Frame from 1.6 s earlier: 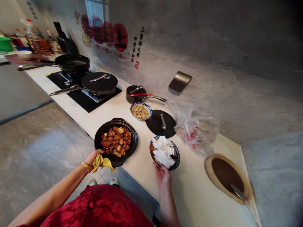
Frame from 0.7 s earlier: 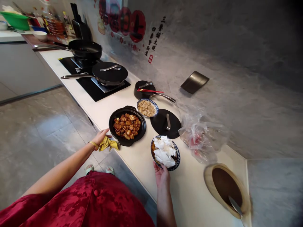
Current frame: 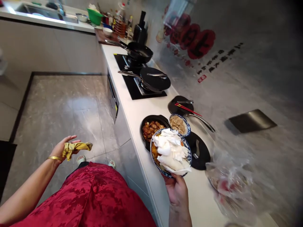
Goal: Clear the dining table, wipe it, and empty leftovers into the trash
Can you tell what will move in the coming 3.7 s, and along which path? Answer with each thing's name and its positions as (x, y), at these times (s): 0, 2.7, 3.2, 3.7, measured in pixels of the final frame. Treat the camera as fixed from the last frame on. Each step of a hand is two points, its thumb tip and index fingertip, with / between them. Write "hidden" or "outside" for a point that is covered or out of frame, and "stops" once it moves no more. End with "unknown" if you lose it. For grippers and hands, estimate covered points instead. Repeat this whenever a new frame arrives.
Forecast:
yellow cloth: (75, 149) (82, 11) (33, 9) (20, 1)
blue and white patterned dish: (171, 153) (87, 15) (71, 5) outside
used white tissues and food scraps: (170, 151) (86, 15) (71, 5) outside
left hand: (73, 138)/(77, 136) (81, 12)/(83, 12) (32, 4)/(34, 5) outside
right hand: (171, 170)/(172, 159) (84, 12)/(89, 17) (67, 2)/(74, 9) outside

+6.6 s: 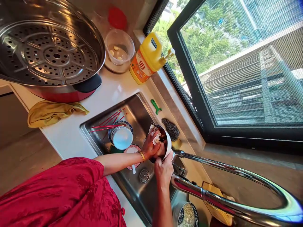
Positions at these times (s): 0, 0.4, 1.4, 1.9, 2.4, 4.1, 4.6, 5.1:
blue and white patterned dish: (161, 143) (161, 141) (162, 139) (162, 139) (163, 138) hidden outside hidden
used white tissues and food scraps: (156, 137) (156, 135) (156, 135) (155, 135) (159, 130) hidden outside hidden
right hand: (160, 157)/(168, 149) (161, 157)/(169, 148) (161, 157)/(173, 148) (161, 155)/(172, 147) (157, 153)/(164, 145) unknown

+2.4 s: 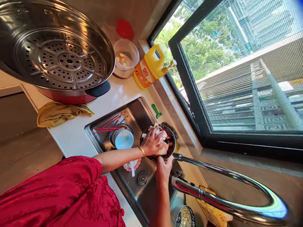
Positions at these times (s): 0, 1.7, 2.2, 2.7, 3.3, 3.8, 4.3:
blue and white patterned dish: (163, 141) hidden hidden hidden outside hidden hidden
used white tissues and food scraps: (160, 134) outside outside outside outside hidden outside

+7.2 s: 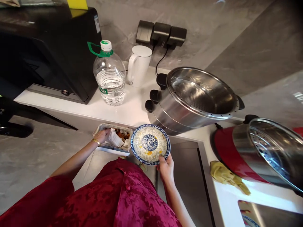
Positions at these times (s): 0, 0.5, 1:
blue and white patterned dish: (150, 144) (127, 129) (136, 129)
left hand: (110, 132)/(112, 131) (134, 139)/(143, 133) unknown
right hand: (160, 156)/(160, 150) (141, 137)/(142, 127) (147, 137)/(149, 125)

